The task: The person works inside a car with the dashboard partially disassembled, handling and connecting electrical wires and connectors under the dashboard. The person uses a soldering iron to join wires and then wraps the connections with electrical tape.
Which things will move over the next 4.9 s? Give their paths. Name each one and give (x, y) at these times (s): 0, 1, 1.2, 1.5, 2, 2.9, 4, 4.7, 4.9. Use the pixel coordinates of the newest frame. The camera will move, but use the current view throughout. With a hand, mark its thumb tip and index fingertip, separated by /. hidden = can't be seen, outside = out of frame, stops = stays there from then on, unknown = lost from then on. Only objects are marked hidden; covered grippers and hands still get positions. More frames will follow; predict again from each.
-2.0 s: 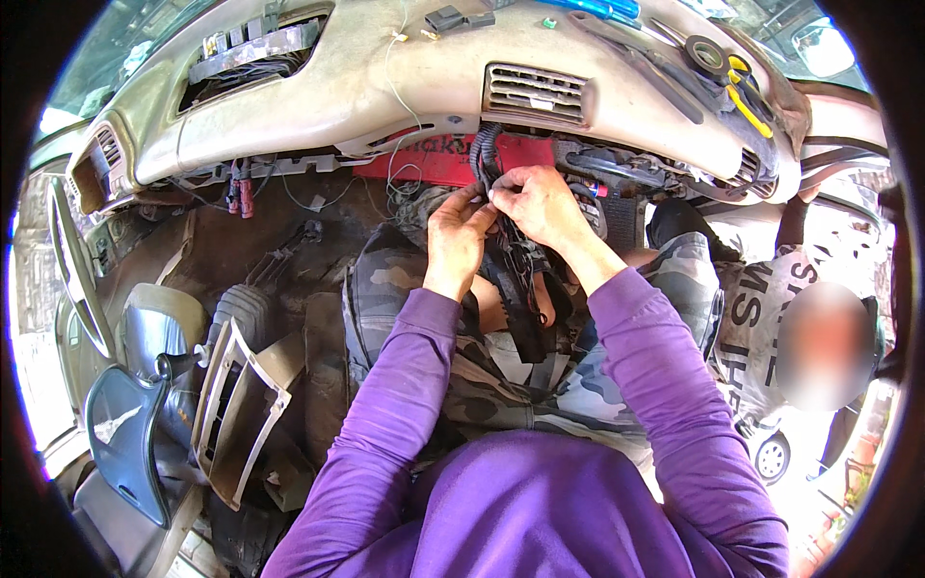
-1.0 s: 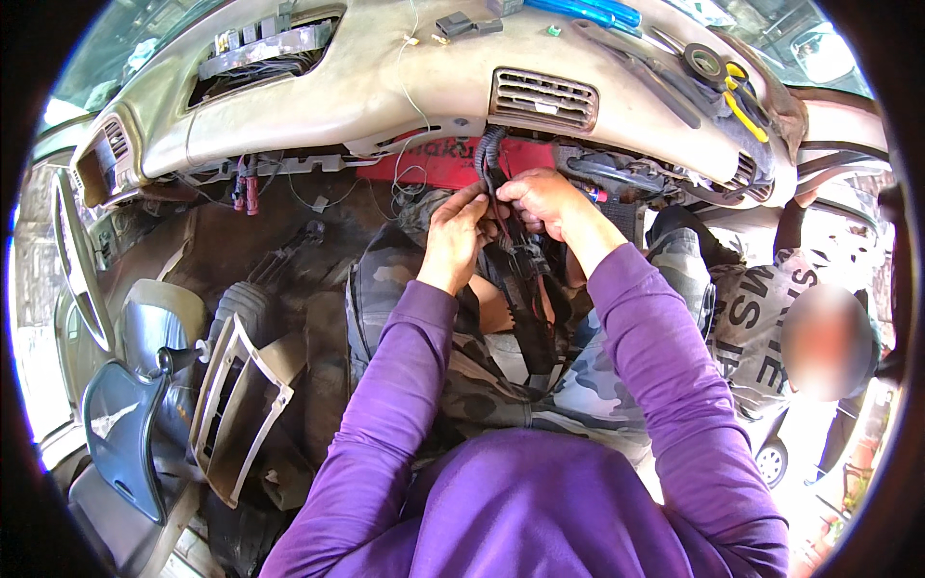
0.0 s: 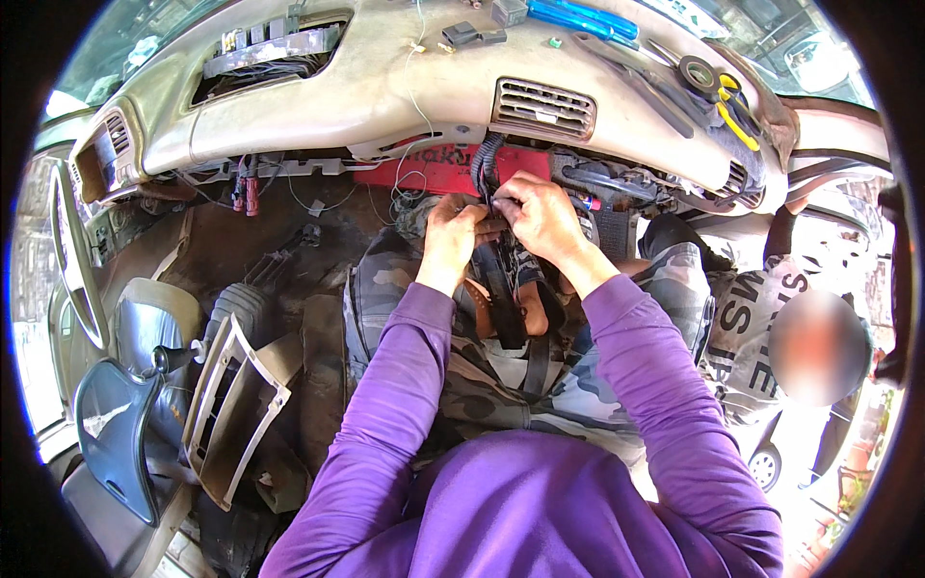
strip of black electrical tape: (491, 204) (499, 200) (500, 200) (495, 206) (498, 204) (502, 199) (504, 200) (520, 188) (512, 203)
left hand: (479, 204)/(486, 200) (483, 210)/(490, 206) (478, 208)/(486, 200) (477, 207)/(487, 200) (480, 206)/(491, 202) (478, 200)/(488, 201) (490, 207)/(498, 204) (502, 215)/(504, 207) (502, 214)/(503, 206)
right hand: (504, 205)/(499, 197) (499, 212)/(494, 198) (505, 201)/(505, 196) (506, 211)/(500, 207) (500, 212)/(488, 194) (513, 205)/(500, 190) (510, 204)/(517, 200) (538, 183)/(549, 200) (508, 205)/(518, 197)

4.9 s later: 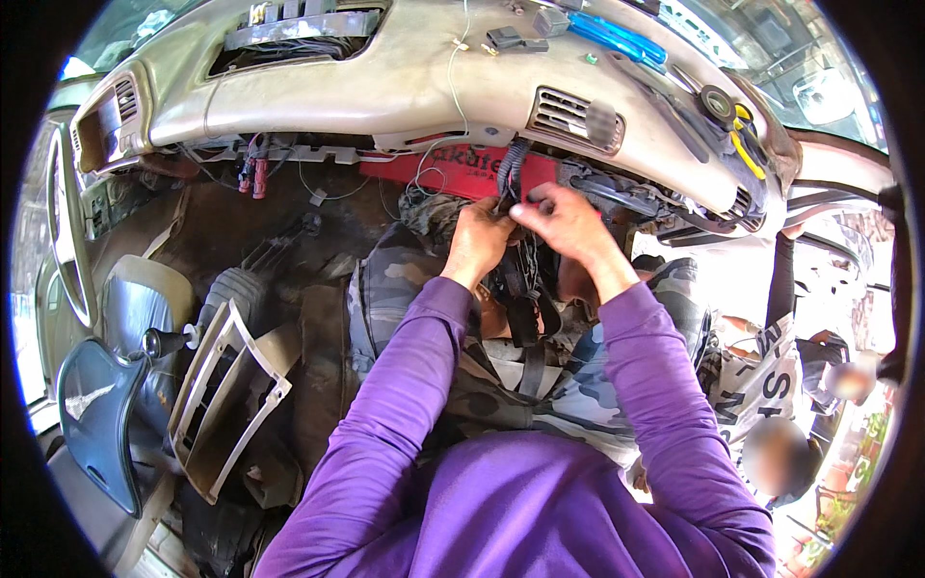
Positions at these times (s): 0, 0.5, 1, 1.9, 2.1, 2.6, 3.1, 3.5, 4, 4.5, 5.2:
strip of black electrical tape: (526, 207) (517, 213) (520, 213) (525, 212) (518, 217) (508, 205) (519, 216) (524, 218) (519, 203) (523, 204) (520, 228)
left hand: (514, 217)/(515, 210) (501, 204)/(512, 205) (496, 200)/(504, 198) (497, 210)/(501, 199) (498, 206)/(506, 203) (528, 232)/(533, 240) (500, 208)/(507, 204) (496, 207)/(505, 209) (524, 234)/(530, 225) (504, 217)/(507, 211) (503, 210)/(507, 211)
right hand: (523, 209)/(532, 202) (523, 213)/(523, 224) (524, 221)/(526, 214) (525, 211)/(530, 216) (525, 227)/(532, 233) (508, 203)/(514, 210) (529, 228)/(530, 224) (535, 227)/(524, 219) (519, 196)/(522, 204) (530, 208)/(525, 212) (524, 242)/(522, 239)

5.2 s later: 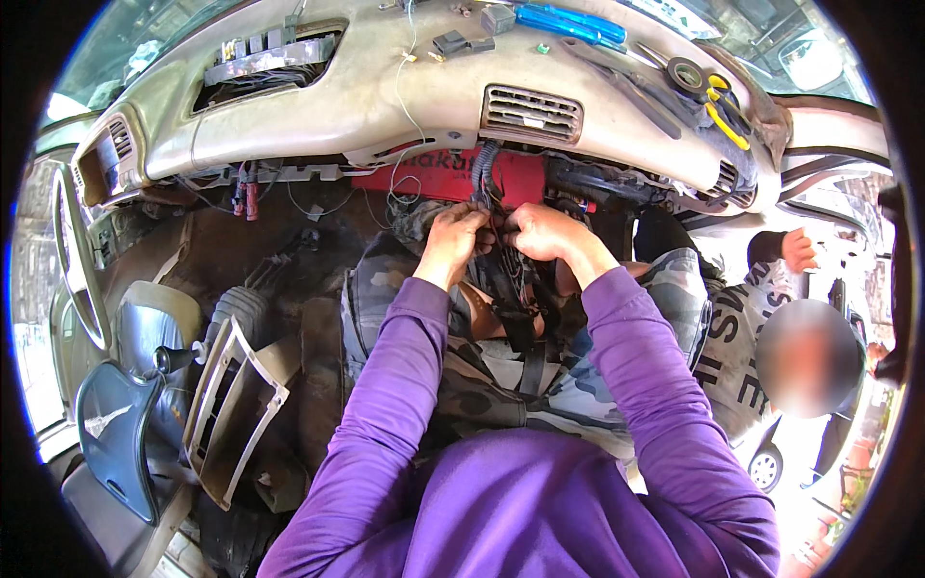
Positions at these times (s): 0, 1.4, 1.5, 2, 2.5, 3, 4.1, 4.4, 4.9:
strip of black electrical tape: (506, 227) (502, 207) (499, 211) (511, 199) (514, 192) (500, 216) (510, 225) (509, 229) (495, 212)
left hand: (485, 211)/(490, 211) (481, 214)/(487, 206) (482, 213)/(488, 205) (476, 206)/(489, 207) (503, 233)/(506, 227) (481, 209)/(489, 207) (486, 215)/(492, 204) (478, 208)/(489, 211) (518, 254)/(517, 253)
right hand: (511, 240)/(509, 237) (518, 209)/(509, 200) (509, 214)/(499, 209) (513, 196)/(515, 189) (529, 189)/(520, 189) (515, 230)/(501, 225) (528, 236)/(524, 235) (526, 239)/(514, 235) (497, 208)/(497, 217)

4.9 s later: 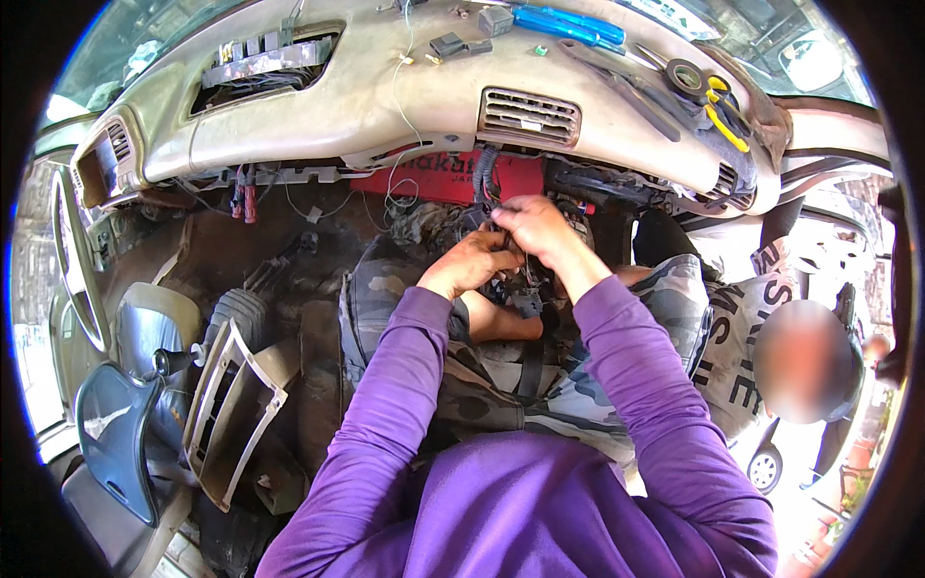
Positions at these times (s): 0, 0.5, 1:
left hand: (515, 257)/(514, 256) (513, 262)/(512, 252) (474, 215)/(478, 210)
right hand: (493, 211)/(494, 220) (496, 211)/(499, 213) (519, 211)/(510, 205)

